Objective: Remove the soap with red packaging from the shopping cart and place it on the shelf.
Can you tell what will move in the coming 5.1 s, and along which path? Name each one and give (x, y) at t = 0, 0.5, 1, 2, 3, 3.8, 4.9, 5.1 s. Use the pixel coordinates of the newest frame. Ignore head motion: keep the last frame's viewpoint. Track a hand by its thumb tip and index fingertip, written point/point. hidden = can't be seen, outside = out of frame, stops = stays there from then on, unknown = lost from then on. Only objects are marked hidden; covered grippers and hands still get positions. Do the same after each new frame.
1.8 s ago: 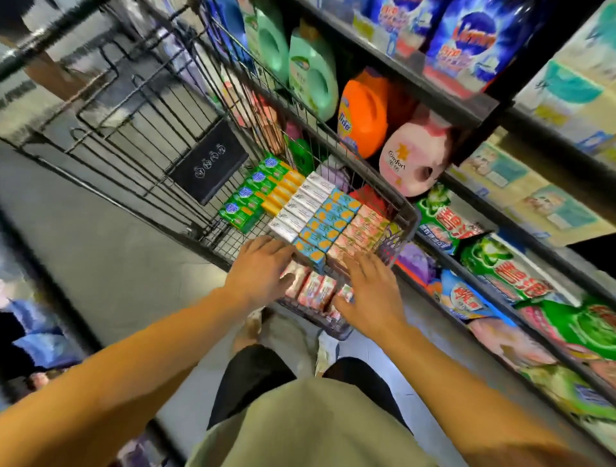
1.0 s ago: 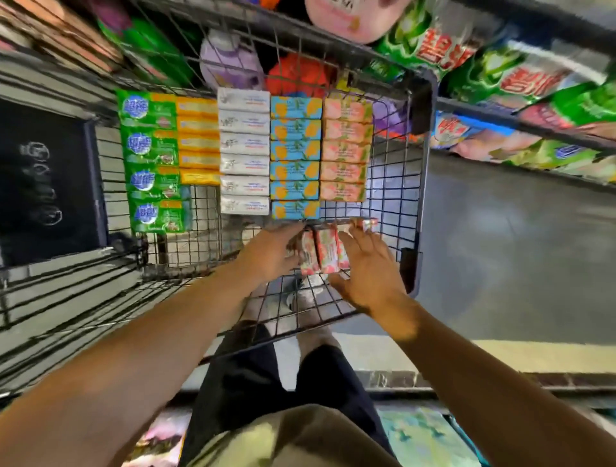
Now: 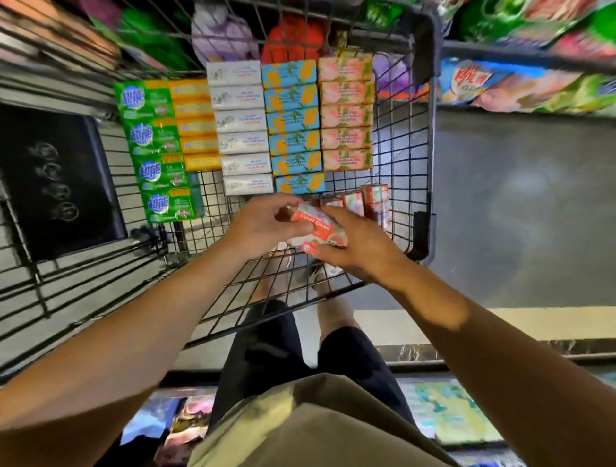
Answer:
red and white soap box: (318, 227) (376, 207) (376, 211) outside hidden hidden hidden hidden
red and white soap box: (332, 204) (338, 221) (324, 236) (500, 209) hidden hidden hidden hidden
left hand: (312, 227)/(307, 207) (349, 227)/(341, 201) (307, 246)/(307, 222) (481, 200)/(475, 205) unknown
right hand: (312, 249)/(319, 209) (368, 220)/(386, 207) (372, 224)/(385, 209) outside unknown

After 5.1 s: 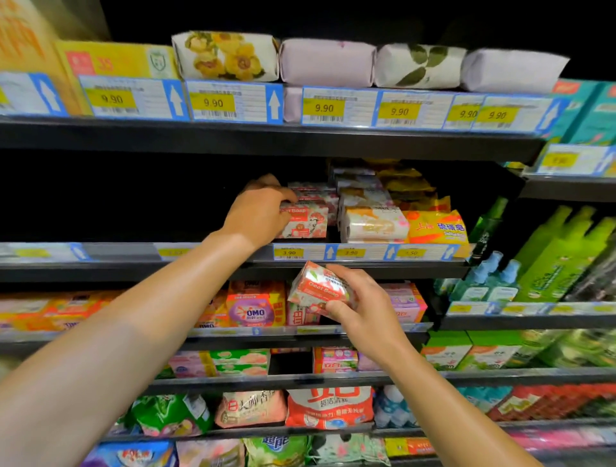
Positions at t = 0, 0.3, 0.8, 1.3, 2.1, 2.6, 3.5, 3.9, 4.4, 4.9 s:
red and white soap box: (321, 289) (330, 287) (335, 285) (339, 287) (302, 224) (303, 225) (312, 225) (312, 225) hidden hidden
red and white soap box: (302, 221) (315, 220) (315, 220) (314, 214) (312, 209) (311, 206) (311, 206) (311, 206) hidden hidden
left hand: (288, 211)/(294, 193) (302, 209)/(307, 192) (305, 209)/(306, 192) (300, 206)/(303, 188) (290, 229)/(285, 198) (294, 222)/(288, 198) (297, 234)/(289, 208) (184, 383)/(178, 341) outside unknown
right hand: (329, 300)/(326, 264) (338, 299)/(334, 263) (345, 297)/(341, 261) (347, 299)/(344, 262) (330, 291)/(349, 240) (323, 305)/(333, 260) (302, 329)/(309, 282) (209, 440)/(217, 378) outside outside

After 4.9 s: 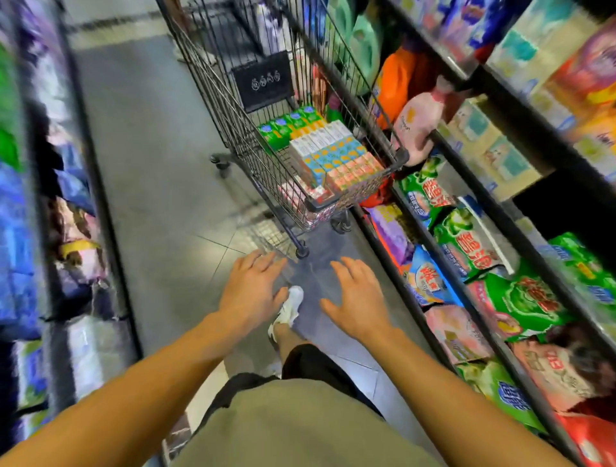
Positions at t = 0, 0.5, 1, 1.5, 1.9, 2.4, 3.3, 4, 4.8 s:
red and white soap box: hidden (315, 198) (315, 198) (315, 198) (315, 198) (310, 178) (309, 143) (337, 115) (509, 225)
red and white soap box: hidden (325, 204) (325, 204) (325, 204) (325, 204) (324, 203) (319, 217) (344, 192) (516, 363)
left hand: (287, 288)/(283, 260) (274, 192)/(274, 179) (306, 141)/(313, 145) (316, 180)/(332, 181) (312, 196)/(325, 200) (304, 183)/(312, 180) (314, 140)/(301, 140) (334, 118)/(328, 115) (493, 215)/(504, 212)
right hand: (320, 297)/(335, 259) (302, 201)/(318, 182) (317, 176)/(337, 174) (312, 176)/(329, 184) (316, 180)/(333, 188) (315, 178)/(332, 188) (317, 200)/(330, 199) (341, 165)/(364, 175) (519, 355)/(597, 368)

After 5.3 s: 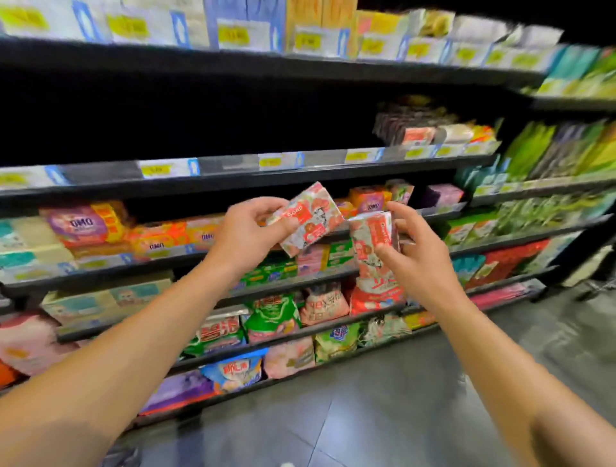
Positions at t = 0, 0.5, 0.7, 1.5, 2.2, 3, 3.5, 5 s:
red and white soap box: (307, 219) (389, 128) (417, 119) (429, 135) (430, 136) (424, 135) stops
red and white soap box: (373, 245) (422, 175) (435, 167) (461, 170) (461, 171) (464, 134) (392, 129) (415, 143)
left hand: (298, 216)/(292, 206) (384, 128)/(378, 114) (411, 123)/(406, 109) (423, 139)/(418, 125) (425, 135)/(418, 125) (429, 147)/(427, 126) (372, 130)/(360, 116) (367, 339)/(336, 316)
right hand: (376, 243)/(385, 201) (423, 179)/(430, 146) (435, 173)/(439, 145) (453, 177)/(448, 154) (449, 181)/(443, 157) (445, 147)/(444, 124) (417, 162)/(419, 134) (386, 338)/(374, 297)

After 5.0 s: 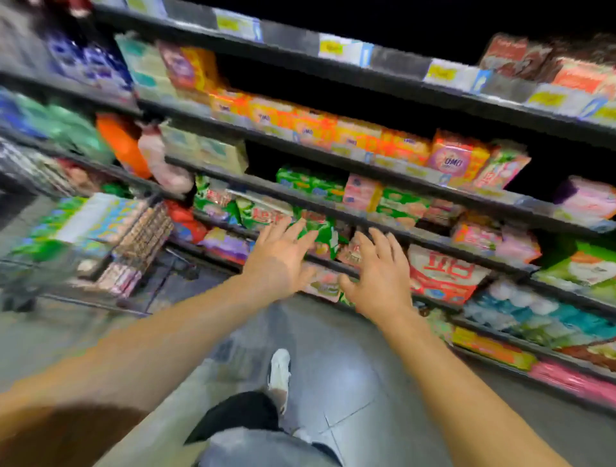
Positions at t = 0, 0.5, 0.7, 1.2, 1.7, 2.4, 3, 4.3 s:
red and white soap box: hidden hidden hidden hidden (74, 272) (74, 272) (77, 276) outside
red and white soap box: hidden hidden hidden hidden (114, 277) (114, 277) (114, 276) (23, 172)
left hand: (317, 266)/(311, 234) (99, 336)/(91, 300) (11, 325)/(23, 290) outside outside/(9, 222) (58, 261)/(76, 254) (79, 278)/(92, 270) (9, 165)/(16, 151)
right hand: (338, 279)/(360, 240) (141, 337)/(150, 284) (65, 319)/(80, 269) (10, 274)/(33, 238) (38, 243)/(62, 220) (75, 268)/(109, 262) (107, 278)/(126, 274) (35, 180)/(50, 166)

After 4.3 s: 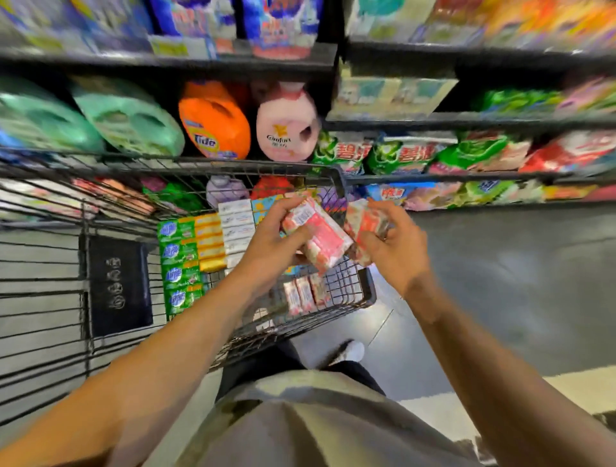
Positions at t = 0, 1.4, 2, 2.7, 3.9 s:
red and white soap box: (317, 234) outside outside outside outside
red and white soap box: (366, 229) outside outside outside outside
left hand: (314, 227)/(310, 204) outside outside outside outside
right hand: (362, 231)/(367, 205) outside outside outside outside

